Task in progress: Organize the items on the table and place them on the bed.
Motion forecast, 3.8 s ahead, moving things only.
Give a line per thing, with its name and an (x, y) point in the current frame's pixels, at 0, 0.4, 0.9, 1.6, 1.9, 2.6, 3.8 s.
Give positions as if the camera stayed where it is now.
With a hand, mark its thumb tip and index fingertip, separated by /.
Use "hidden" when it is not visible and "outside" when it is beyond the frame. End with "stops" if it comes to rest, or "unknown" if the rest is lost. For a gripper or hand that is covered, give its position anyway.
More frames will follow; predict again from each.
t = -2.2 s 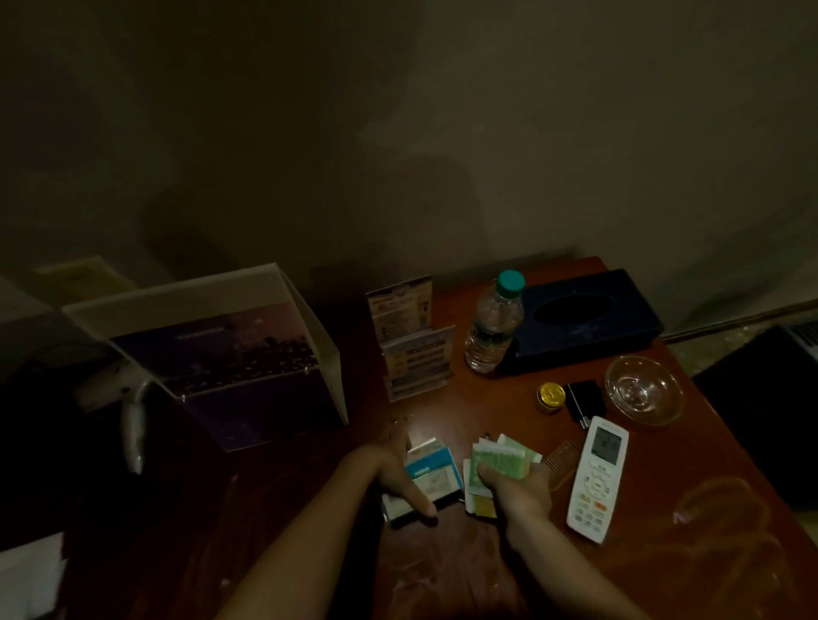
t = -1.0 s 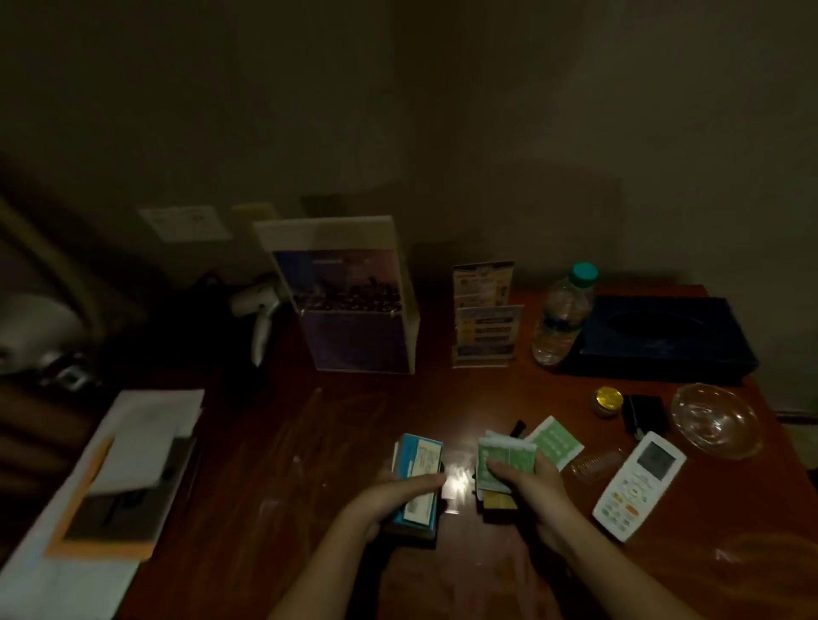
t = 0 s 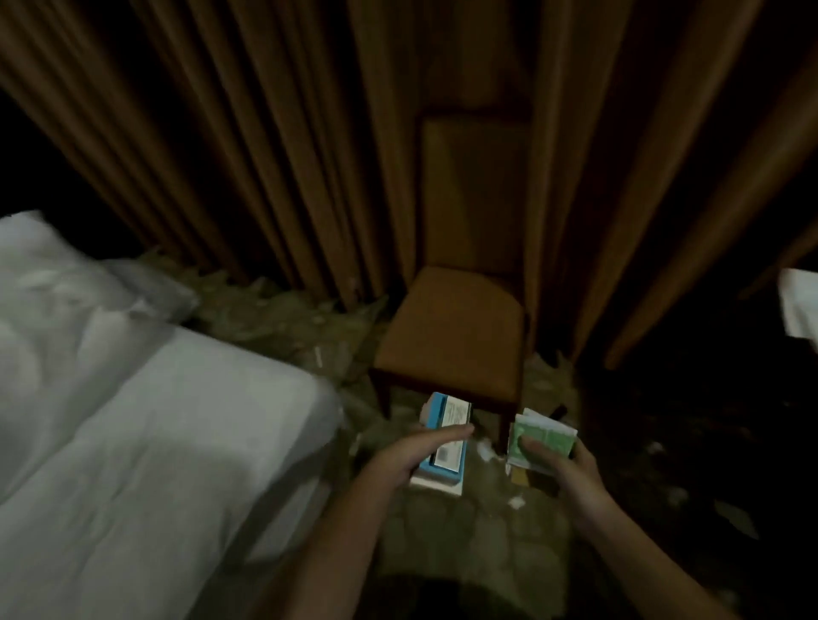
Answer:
stack of blue and white medicine boxes: (444, 441) (213, 520) (44, 541) (48, 509) (22, 543) (22, 543) hidden
bunch of green and yellow sachets: (541, 444) (314, 461) (145, 447) (77, 468) (64, 466) hidden hidden
left hand: (473, 433)/(456, 434) (234, 493)/(229, 497) (63, 509)/(39, 560) (33, 512)/outside (23, 517)/(3, 536) (62, 458)/(60, 452) (620, 413)/(616, 396)
right hand: (520, 443)/(529, 428) (298, 466)/(301, 453) (132, 460)/(139, 452) (81, 465)/(81, 451) (72, 461)/(69, 452) (130, 424)/(134, 415) (699, 483)/(712, 478)

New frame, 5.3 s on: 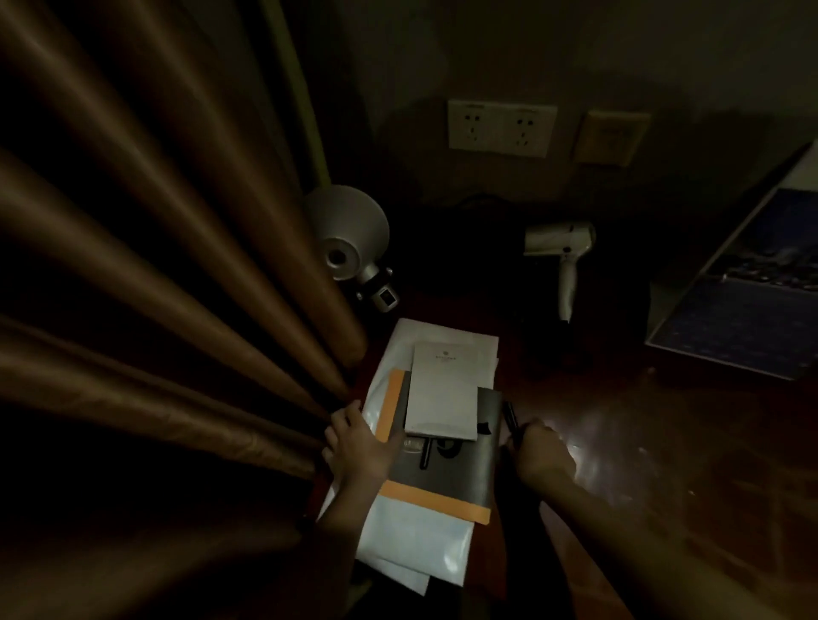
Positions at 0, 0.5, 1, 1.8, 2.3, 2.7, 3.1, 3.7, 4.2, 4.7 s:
white notepad: (444, 390) (442, 386) (438, 387) (453, 412) (419, 408) (406, 401) (396, 401) (392, 404) (516, 440) (490, 455)
black pen: (511, 421) (479, 388) (472, 394) (482, 421) (451, 409) (446, 403) (437, 400) (433, 398) (563, 466) (535, 469)
brown and orange gift bag stacked with white plastic bag: (435, 458) (435, 458) (435, 458) (435, 458) (423, 450) (426, 448) (424, 448) (428, 446) stops
left hand: (402, 425)/(355, 398) (406, 427)/(361, 393) (405, 427)/(355, 398) (401, 423)/(358, 400) (376, 423)/(384, 411) (371, 428)/(389, 415) (383, 407)/(387, 412) (372, 387)/(389, 399) (416, 432)/(360, 399) (410, 449)/(396, 421)
right hand: (509, 439)/(522, 443) (457, 397)/(483, 393) (425, 413)/(480, 407) (452, 443)/(470, 429) (404, 435)/(431, 428) (399, 427)/(421, 428) (395, 421)/(416, 423) (389, 421)/(400, 420) (505, 460)/(512, 452) (488, 473)/(501, 466)

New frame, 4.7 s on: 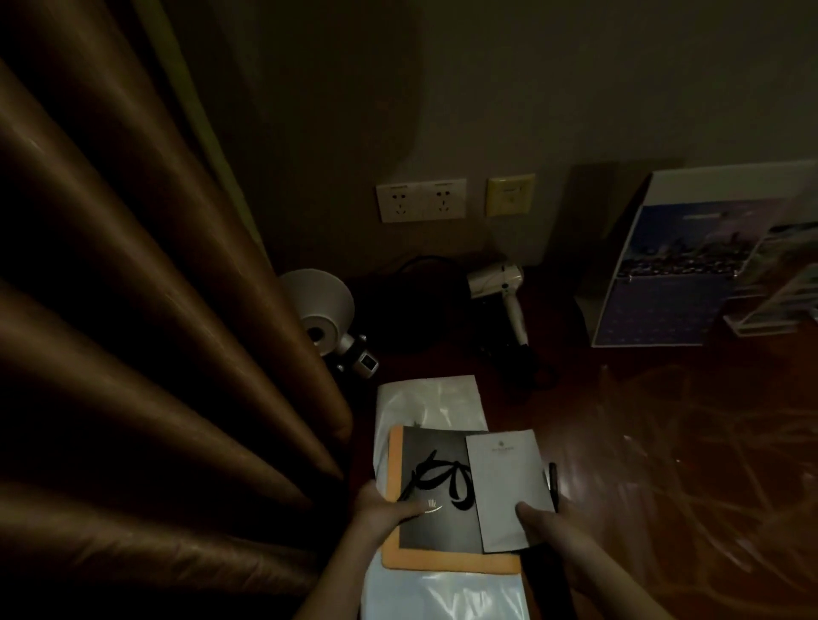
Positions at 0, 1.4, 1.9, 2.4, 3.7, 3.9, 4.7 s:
white notepad: (510, 490) outside hidden hidden hidden hidden hidden
black pen: (553, 487) outside hidden hidden hidden hidden hidden
brown and orange gift bag stacked with white plastic bag: (447, 499) outside outside hidden hidden hidden hidden
left hand: (440, 509)/(408, 489) outside unknown
right hand: (515, 508)/(522, 497) outside unknown

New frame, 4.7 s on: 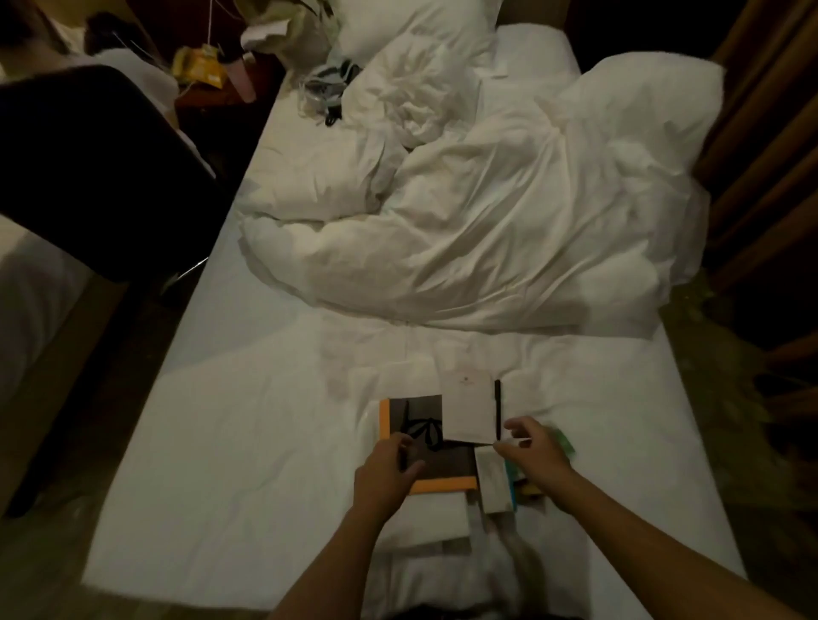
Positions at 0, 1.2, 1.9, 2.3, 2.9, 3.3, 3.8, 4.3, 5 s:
left hand: (423, 459)/(410, 438) outside unknown
right hand: (495, 443)/(502, 427) outside unknown

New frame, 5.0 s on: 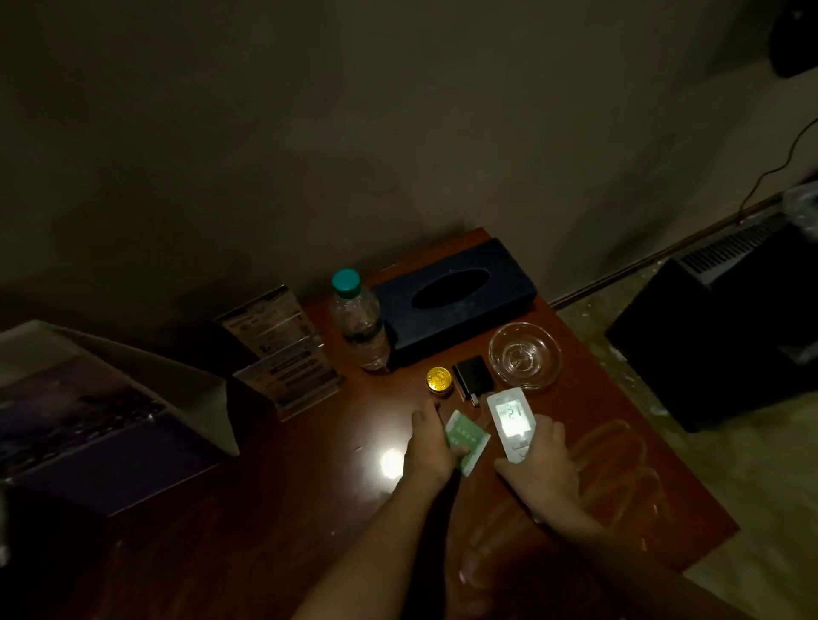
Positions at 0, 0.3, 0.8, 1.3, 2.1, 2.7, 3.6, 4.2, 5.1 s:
single green tea sachet: (467, 441) (472, 444) (376, 431) (392, 408) (438, 412) (410, 537) outside outside hidden
white remote control: (519, 444) (506, 426) (467, 398) (478, 429) (490, 440) (510, 537) outside hidden hidden
clear plastic comb: (420, 426) (409, 417) (390, 402) (404, 381) (448, 382) (427, 504) outside hidden hidden
small round gold tin: (438, 381) (438, 381) (438, 381) (438, 381) (426, 473) (414, 559) hidden hidden hidden
left hand: (467, 447)/(445, 405) (470, 446)/(450, 425) (372, 435)/(363, 420) (390, 415)/(391, 410) (445, 428)/(424, 400) (429, 565)/(394, 514) outside unknown
right hand: (495, 456)/(525, 423) (479, 441)/(513, 404) (447, 417)/(469, 365) (453, 438)/(478, 400) (467, 447)/(494, 410) (472, 570)/(515, 519) outside unknown

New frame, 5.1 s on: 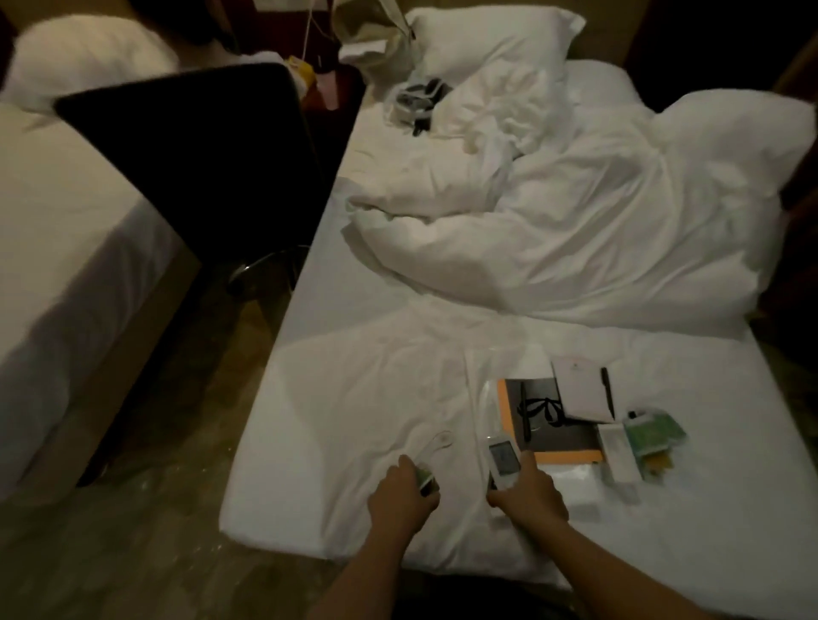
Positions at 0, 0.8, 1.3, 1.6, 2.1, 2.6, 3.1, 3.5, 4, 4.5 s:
single green tea sachet: (424, 479) (464, 398) (468, 437) (468, 437) (468, 437) hidden hidden hidden hidden hidden
white remote control: (509, 477) (529, 381) (530, 381) (524, 380) (517, 406) hidden hidden hidden hidden hidden
left hand: (441, 484)/(406, 457) (486, 396)/(457, 368) (488, 406)/(477, 379) (480, 389)/(477, 367) (564, 492)/(581, 464) outside unknown
right hand: (483, 491)/(512, 464) (507, 380)/(533, 375) (523, 394)/(549, 380) (526, 387)/(543, 384) (621, 552)/(653, 552) outside unknown

